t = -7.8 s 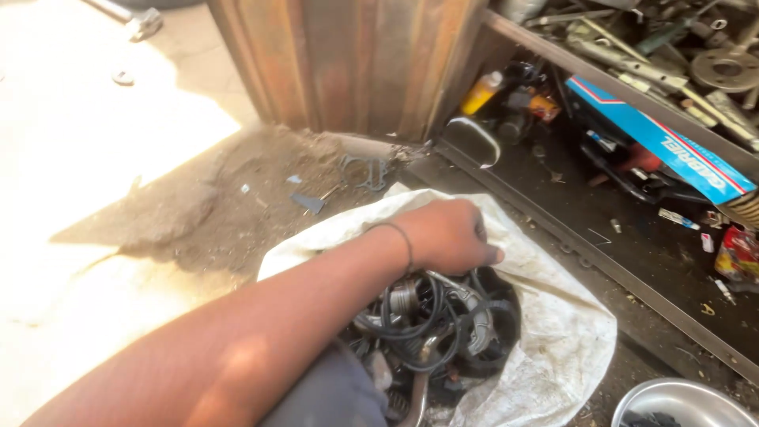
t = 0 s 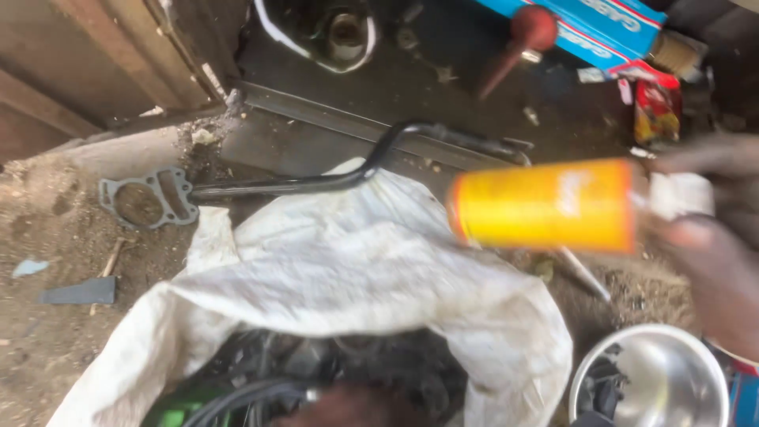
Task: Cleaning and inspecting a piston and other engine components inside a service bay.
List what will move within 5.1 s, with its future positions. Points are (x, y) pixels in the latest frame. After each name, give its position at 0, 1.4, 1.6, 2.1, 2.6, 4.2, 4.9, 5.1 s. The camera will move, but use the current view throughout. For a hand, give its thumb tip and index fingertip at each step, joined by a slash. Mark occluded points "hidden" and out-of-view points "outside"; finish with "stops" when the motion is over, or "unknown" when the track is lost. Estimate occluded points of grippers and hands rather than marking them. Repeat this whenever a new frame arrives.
yellow-labelled plastic bottle: (548, 206) outside outside (542, 419) outside (460, 425) outside (603, 347)
orange-labelled plastic bottle: hidden (396, 295) (367, 306) (365, 304) (358, 300) (358, 300) (377, 296) (353, 286)
white bottle cap: (681, 198) (570, 322) (578, 325) (567, 322) (499, 402) (476, 220) stops
white bottle cap: hidden (420, 286) (367, 272) (375, 250) (368, 247) (368, 247) (389, 253) (362, 241)
left hand: outside/(365, 396) (408, 365)/(382, 293) (393, 376)/(355, 309) (411, 414)/(354, 311) outside outside/(438, 371) (400, 329)/(353, 276) (392, 319)/(327, 268)
right hand: (650, 220)/(652, 173) (574, 362)/(583, 320) (574, 356)/(587, 323) (573, 356)/(574, 316) outside/(492, 426) (526, 246)/(523, 230) (596, 379)/(650, 335) (548, 349)/(577, 320)

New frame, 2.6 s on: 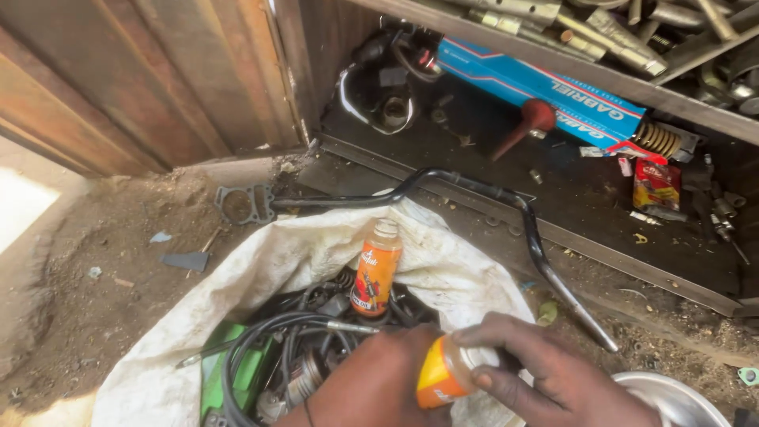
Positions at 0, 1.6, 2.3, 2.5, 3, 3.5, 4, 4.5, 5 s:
yellow-labelled plastic bottle: (444, 371) (436, 336) (635, 323) (570, 330) (547, 332) (547, 332) (547, 332) (547, 332) (557, 326)
orange-labelled plastic bottle: (376, 273) (376, 273) (392, 273) (375, 269) (395, 288) (433, 334) (420, 359) (388, 349) (416, 346)
white bottle cap: (478, 359) (485, 244) stops
white bottle cap: (387, 229) (387, 229) (402, 237) (385, 232) (410, 275) (469, 331) (547, 272) (573, 268) (573, 268)
left hand: (437, 406)/(444, 347) (442, 397)/(433, 333) (406, 296)/(375, 254) (402, 292)/(357, 253) (410, 309)/(385, 255) (431, 361)/(434, 299) (431, 376)/(431, 331) (398, 363)/(403, 322) (431, 376)/(427, 315)
right hand: (482, 377)/(462, 349) (510, 248)/(511, 239) (561, 352)/(603, 316) (539, 353)/(567, 332) (549, 366)/(567, 312) (469, 345)/(468, 313) (543, 297)/(553, 279) (579, 289)/(599, 284) (497, 369)/(520, 319)

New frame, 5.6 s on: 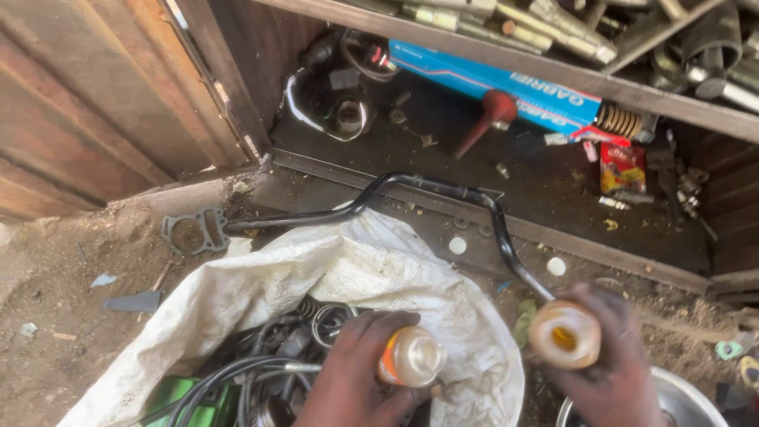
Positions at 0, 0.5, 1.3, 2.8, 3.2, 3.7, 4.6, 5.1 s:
yellow-labelled plastic bottle: (565, 334) (513, 347) (514, 336) (508, 329) (511, 327) (512, 326) (546, 317) (570, 310)
orange-labelled plastic bottle: (406, 358) (413, 364) (400, 359) (393, 359) (394, 357) (396, 356) (423, 349) (434, 345)
left hand: (427, 392)/(410, 320) (422, 398)/(415, 313) (411, 395)/(403, 313) (391, 392)/(392, 315) (392, 391)/(393, 314) (394, 391)/(396, 314) (431, 384)/(421, 304) (448, 382)/(432, 299)
right hand: (537, 350)/(578, 288) (499, 371)/(505, 309) (499, 362)/(493, 311) (502, 357)/(483, 308) (503, 353)/(483, 308) (507, 353)/(484, 307) (538, 348)/(514, 298) (569, 345)/(535, 293)

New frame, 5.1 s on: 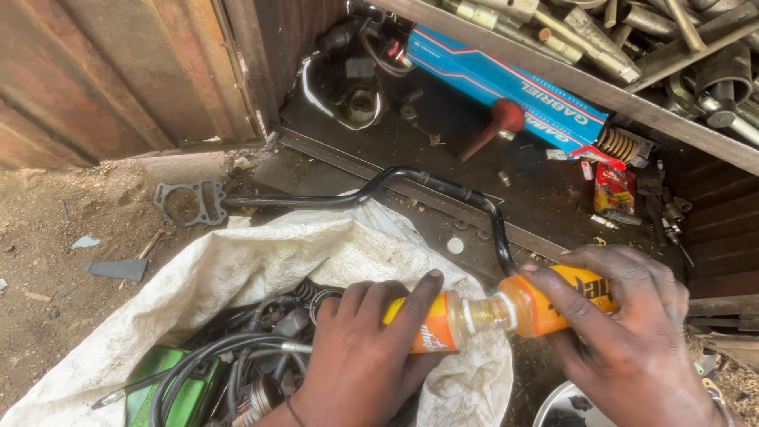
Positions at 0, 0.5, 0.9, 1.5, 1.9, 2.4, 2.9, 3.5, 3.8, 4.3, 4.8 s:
yellow-labelled plastic bottle: (557, 299) (564, 296) (545, 295) (505, 298) (496, 289) (437, 235) (466, 220) (428, 276) (423, 271) (432, 236) (432, 203)
orange-labelled plastic bottle: (427, 323) (420, 322) (390, 333) (343, 350) (327, 348) (325, 321) (336, 307) (297, 332) (319, 335) (318, 336) (308, 337)
left hand: (437, 359)/(431, 277) (434, 360)/(427, 275) (409, 372)/(395, 281) (365, 393)/(338, 298) (363, 385)/(321, 293) (385, 351)/(310, 267) (392, 336)/(315, 254) (351, 366)/(285, 287) (362, 373)/(304, 291) (372, 382)/(307, 290) (373, 385)/(298, 287)
right hand: (554, 331)/(530, 279) (563, 320)/(537, 272) (532, 324)/(508, 267) (491, 329)/(451, 272) (488, 301)/(431, 259) (462, 268)/(373, 215) (482, 241)/(405, 188) (417, 336)/(412, 244) (436, 309)/(393, 233) (435, 261)/(366, 241) (432, 293)/(336, 264)

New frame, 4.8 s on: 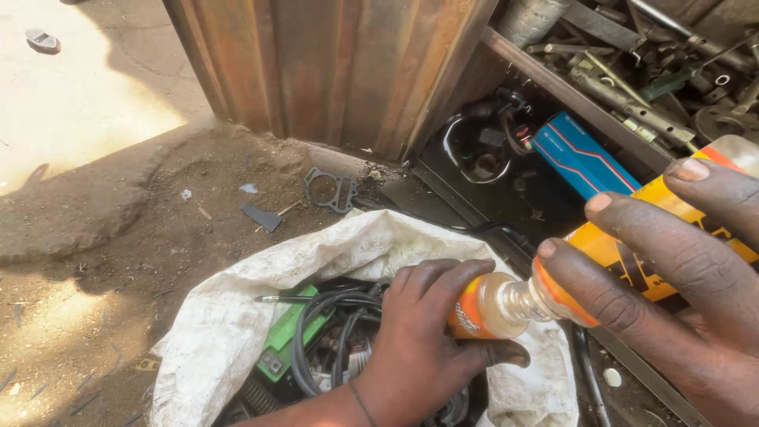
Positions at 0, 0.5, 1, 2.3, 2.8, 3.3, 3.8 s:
yellow-labelled plastic bottle: (646, 237) (650, 238) (650, 245) (658, 209) (646, 198) (628, 206) (607, 214)
orange-labelled plastic bottle: (479, 307) (477, 306) (481, 302) (479, 297) (480, 300) (473, 298) (463, 293)
left hand: (519, 364)/(489, 267) (519, 362)/(487, 262) (523, 359)/(488, 258) (522, 348)/(487, 255) (520, 337)/(487, 254) (511, 341)/(476, 256) (505, 339)/(468, 258)
right hand: (603, 306)/(553, 255) (606, 305)/(560, 259) (642, 270)/(584, 239) (598, 275)/(566, 252) (595, 261)/(571, 265) (578, 269)/(538, 259) (577, 290)/(521, 228)

